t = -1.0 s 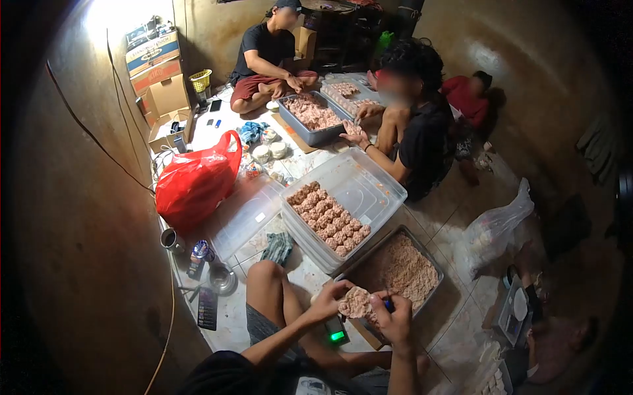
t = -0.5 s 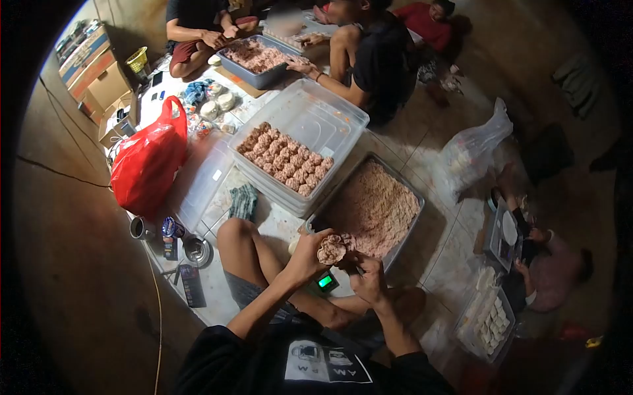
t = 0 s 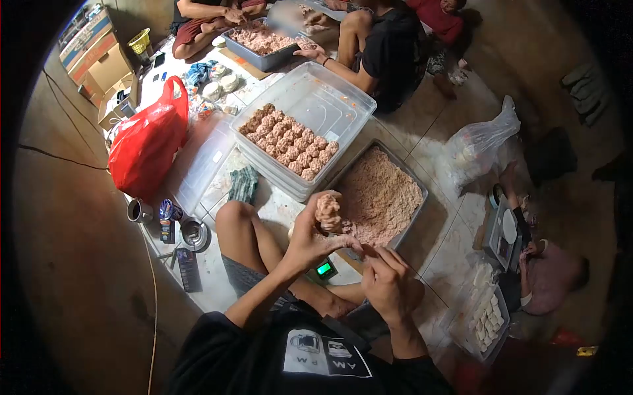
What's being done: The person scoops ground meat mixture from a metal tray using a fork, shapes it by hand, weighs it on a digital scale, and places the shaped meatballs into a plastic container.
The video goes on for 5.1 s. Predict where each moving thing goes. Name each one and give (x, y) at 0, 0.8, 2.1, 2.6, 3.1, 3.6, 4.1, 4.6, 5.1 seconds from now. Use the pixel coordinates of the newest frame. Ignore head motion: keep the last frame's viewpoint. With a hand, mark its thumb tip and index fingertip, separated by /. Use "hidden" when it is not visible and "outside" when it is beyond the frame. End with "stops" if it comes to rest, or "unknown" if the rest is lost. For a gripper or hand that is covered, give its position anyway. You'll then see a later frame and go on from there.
ground meat ball: (328, 211) (329, 223) (326, 242) (302, 236) (315, 246) (325, 246) (309, 250) (315, 231) (323, 130)
fork with blue handle: (364, 253) (362, 237) hidden (334, 209) (353, 255) (341, 254) (387, 230) (352, 239) (352, 239)
left hand: (361, 238)/(338, 207) (354, 237)/(334, 227) (338, 243)/(332, 238) (322, 243)/(312, 241) (323, 254)/(317, 244) (340, 250)/(332, 237) (334, 258)/(321, 249) (333, 237)/(320, 228) (270, 205)/(281, 208)
right hand: (374, 257)/(373, 251) (369, 254)/(371, 250) (334, 217)/(336, 216) (341, 211)/(342, 217) (356, 254)/(361, 256) (347, 260)/(350, 261) (386, 227)/(387, 231) (335, 235)/(340, 197) (314, 132)/(318, 126)

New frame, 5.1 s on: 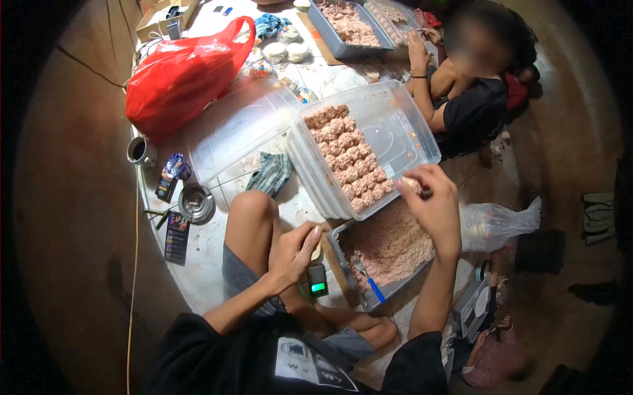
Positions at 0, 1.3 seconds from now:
left hand: (317, 230)/(322, 232) (317, 249)/(315, 245)
right hand: (404, 183)/(408, 177) (368, 279)/(370, 275)

